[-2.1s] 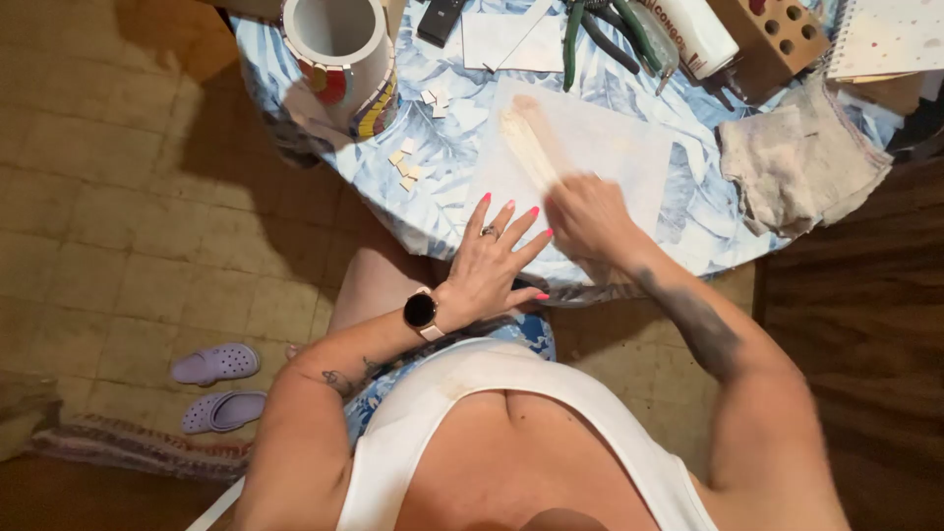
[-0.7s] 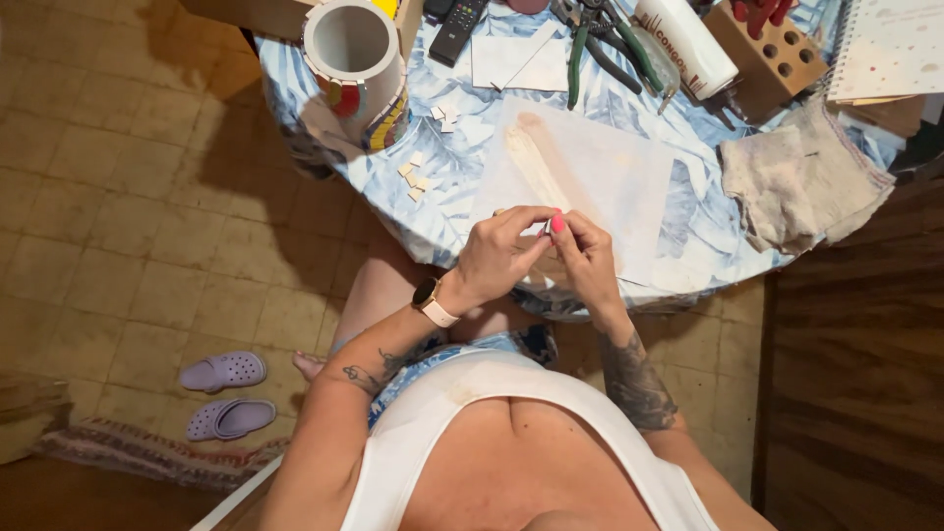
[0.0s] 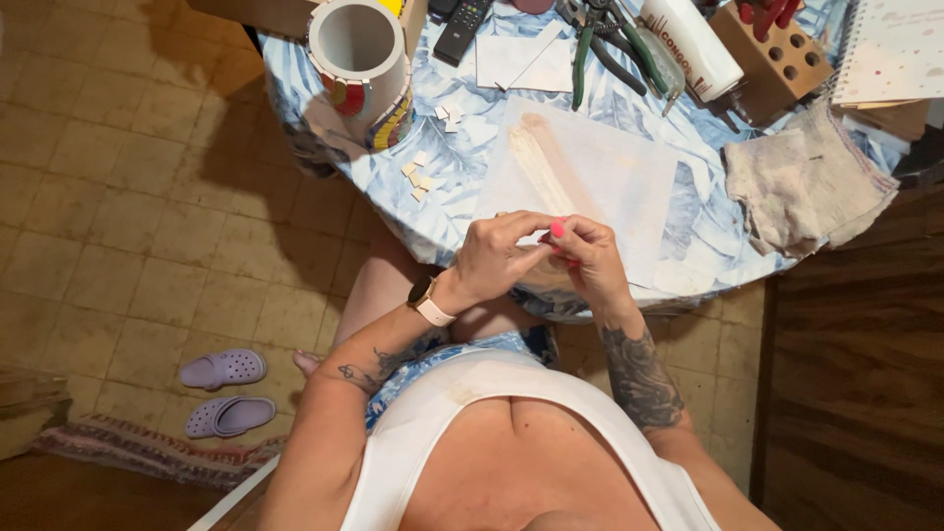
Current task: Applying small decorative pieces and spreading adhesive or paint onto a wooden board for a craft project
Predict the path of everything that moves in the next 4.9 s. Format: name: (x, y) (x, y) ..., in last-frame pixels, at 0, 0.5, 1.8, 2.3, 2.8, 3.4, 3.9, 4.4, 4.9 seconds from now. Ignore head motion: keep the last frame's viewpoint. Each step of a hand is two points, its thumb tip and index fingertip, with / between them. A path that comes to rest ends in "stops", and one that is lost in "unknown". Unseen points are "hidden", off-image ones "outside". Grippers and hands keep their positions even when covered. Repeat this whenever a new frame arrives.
left hand: (553, 244)/(559, 226) (550, 238)/(556, 218) (549, 240)/(553, 225) (552, 244)/(554, 229) (552, 246)/(556, 226) (552, 301)/(556, 246) stops
right hand: (551, 229)/(562, 246) (558, 220)/(564, 239) (560, 214)/(560, 236) (562, 209)/(562, 237) (558, 222)/(555, 242) (524, 166)/(534, 167) (560, 221)/(570, 221) (577, 246)/(584, 243) (542, 200)/(552, 206)

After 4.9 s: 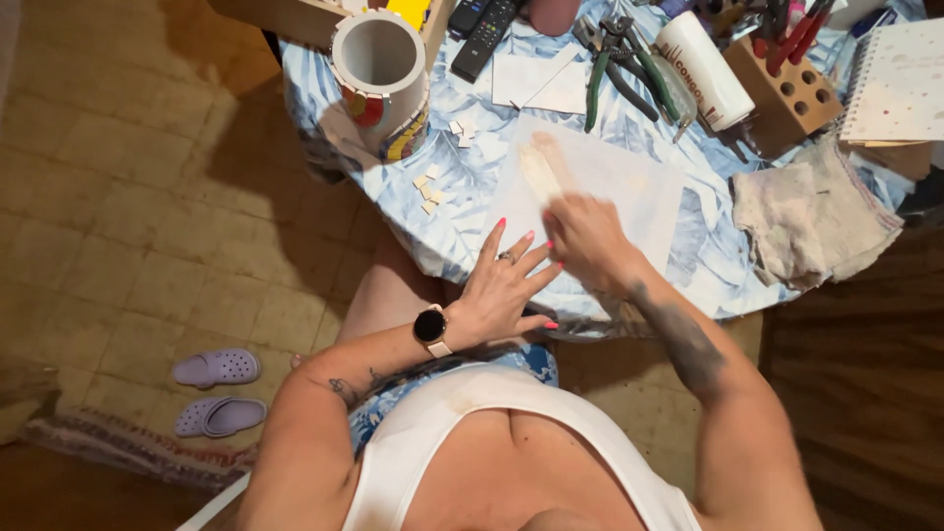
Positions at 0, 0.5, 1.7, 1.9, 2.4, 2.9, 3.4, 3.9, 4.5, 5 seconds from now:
small white mosaic tile: hidden hidden (556, 183) (555, 186) (558, 206) (559, 215) (554, 220) hidden hidden hidden
left hand: (550, 324)/(559, 266) (550, 327)/(562, 267) (546, 204)/(560, 169) (546, 201)/(561, 174) (545, 214)/(565, 190) (550, 226)/(559, 211) (552, 228)/(560, 214) (551, 235)/(553, 213) (564, 313)/(566, 265) (559, 312)/(563, 265)
right hand: (548, 220)/(557, 225) (523, 172)/(533, 177) (569, 178)/(548, 195) (568, 179)/(548, 196) (565, 184)/(557, 210) (570, 190)/(562, 216) (558, 210)/(556, 232) (575, 197)/(567, 222) (576, 218)/(580, 229) (524, 176)/(535, 176)

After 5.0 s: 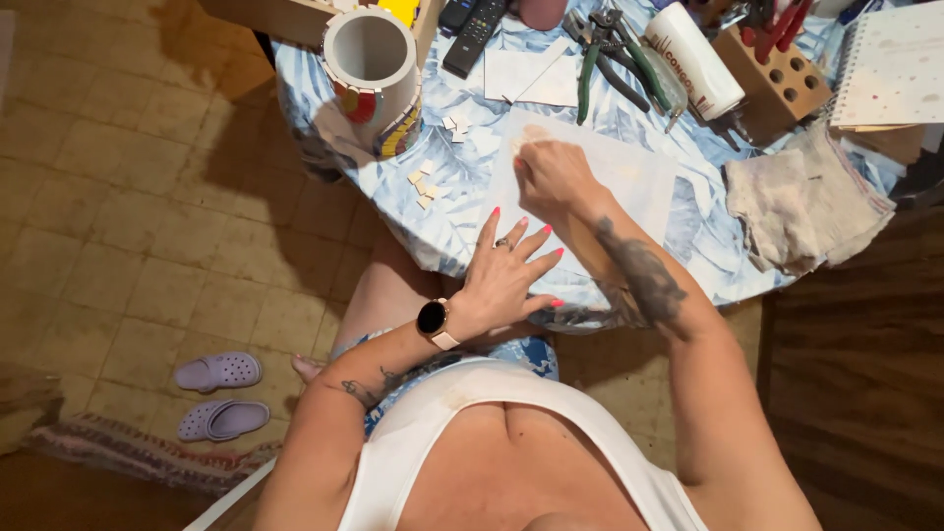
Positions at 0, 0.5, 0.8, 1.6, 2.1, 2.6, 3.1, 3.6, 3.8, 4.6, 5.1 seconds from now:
small white mosaic tile: hidden hidden hidden (560, 204) (549, 199) (537, 188) (535, 181) (532, 179) (534, 179) (531, 186) hidden
left hand: (556, 302)/(559, 255) (553, 303)/(559, 249) (552, 304)/(558, 252) (552, 227)/(559, 198) (546, 208)/(556, 191) (538, 195)/(550, 177) (531, 190)/(537, 174) (529, 188)/(539, 165) (529, 188)/(541, 161) (531, 197)/(532, 159) (402, 193)/(401, 174)
right hand: (518, 168)/(529, 168) (560, 234)/(566, 231) (532, 192)/(539, 189) (550, 210)/(533, 221) (554, 192)/(537, 195) (542, 177)/(529, 186) (548, 179)/(520, 179) (545, 183)/(520, 186) (543, 187)/(520, 179) (538, 189)/(516, 184) (484, 120)/(500, 131)

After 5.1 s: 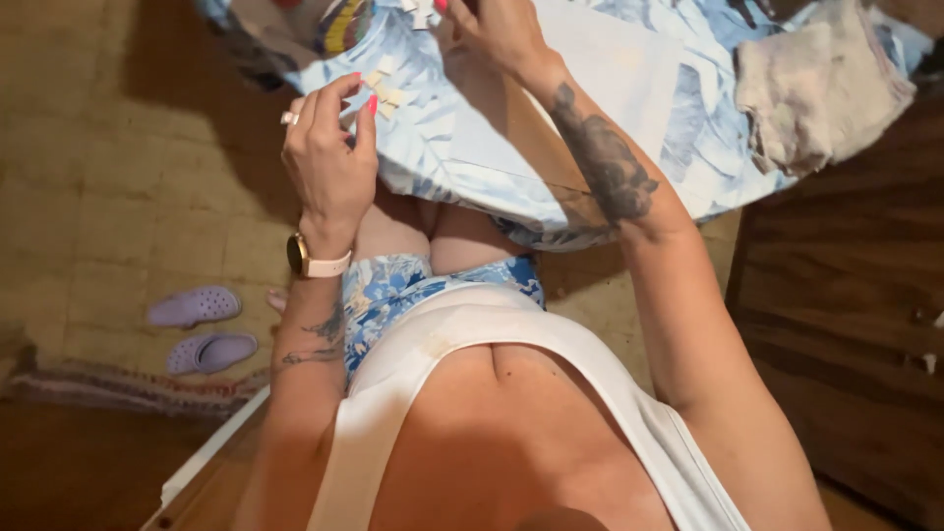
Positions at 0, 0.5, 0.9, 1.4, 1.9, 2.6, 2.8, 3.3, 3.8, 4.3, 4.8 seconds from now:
small cream-white mosaic tile: (386, 65) (388, 70) (389, 74) (409, 93) (471, 111) hidden hidden hidden hidden hidden hidden
left hand: (363, 107)/(358, 83) (347, 112)/(340, 86) (357, 113)/(351, 89) (417, 113)/(412, 76) (479, 126)/(481, 98) (552, 233)/(555, 177) (552, 239)/(556, 179) (547, 246)/(555, 179) (544, 241)/(554, 179) (547, 245)/(558, 180) (553, 247)/(561, 180)
right hand: outside/(478, 15) (383, 68)/(395, 59) (395, 74)/(396, 60) (413, 95)/(417, 76) (476, 103)/(478, 81) (583, 172)/(593, 170) (566, 156)/(577, 155) (572, 174)/(581, 171) (523, 102)/(534, 100) (513, 74)/(524, 80) (531, 97)/(541, 97)

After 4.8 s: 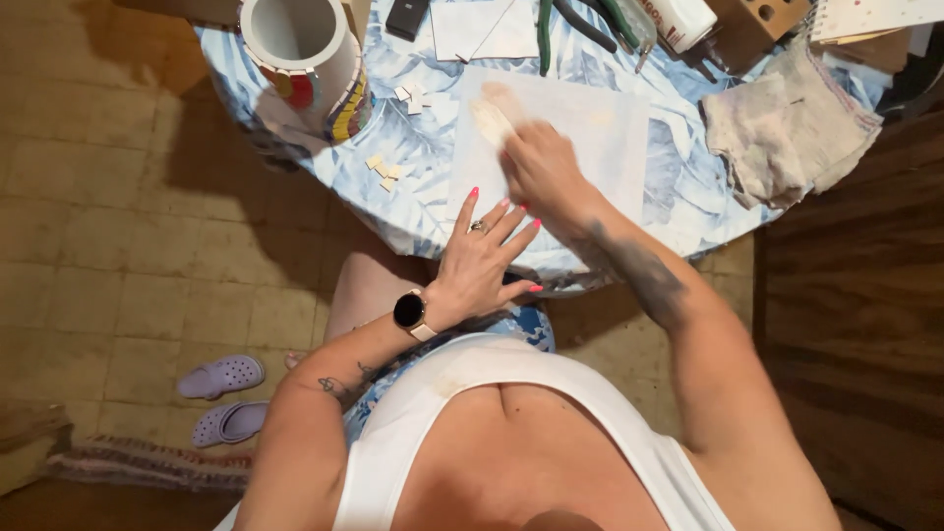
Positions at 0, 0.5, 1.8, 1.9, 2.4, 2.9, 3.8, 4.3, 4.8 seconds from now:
left hand: (539, 290)/(538, 228) (546, 275)/(543, 222) (526, 192)/(530, 175) (527, 196)/(533, 179) (526, 282)/(532, 232) (521, 285)/(529, 233) (523, 287)/(532, 234) (528, 288)/(533, 233) (529, 279)/(534, 228)
right hand: (506, 158)/(515, 157) (565, 211)/(570, 211) (546, 168)/(532, 195) (534, 172)/(528, 198) (537, 198)/(548, 200) (544, 215)/(554, 216) (491, 144)/(504, 147) (530, 187)/(543, 189) (563, 226)/(570, 222)

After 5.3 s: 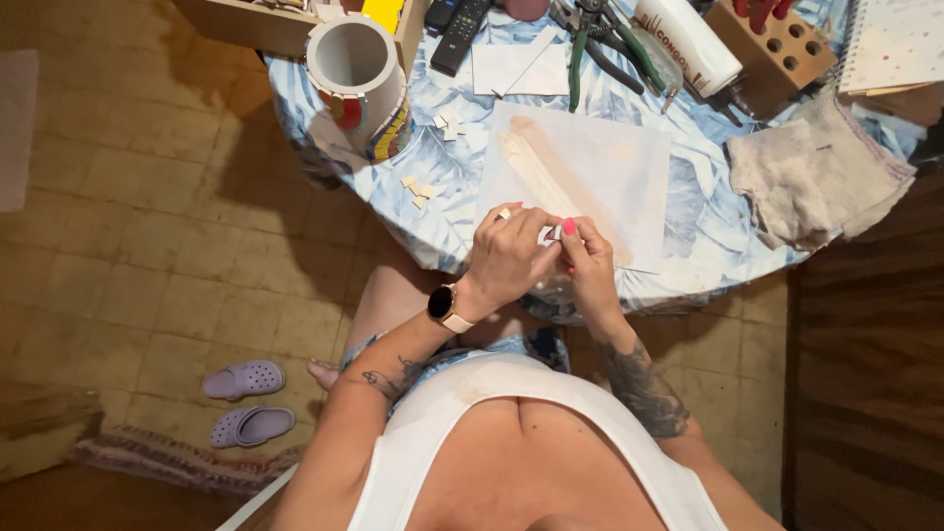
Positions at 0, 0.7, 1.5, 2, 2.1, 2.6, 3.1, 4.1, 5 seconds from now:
left hand: (561, 244)/(556, 225) (558, 257)/(567, 238) (548, 296)/(549, 243) (546, 302)/(549, 247) (546, 306)/(550, 248) stops
right hand: (568, 223)/(556, 243) (564, 247)/(563, 262) (571, 244)/(585, 244) (566, 243)/(580, 240) (577, 253)/(588, 254) (555, 227)/(566, 223) (517, 179)/(532, 180) (548, 208)/(558, 209) (534, 185)/(542, 186)

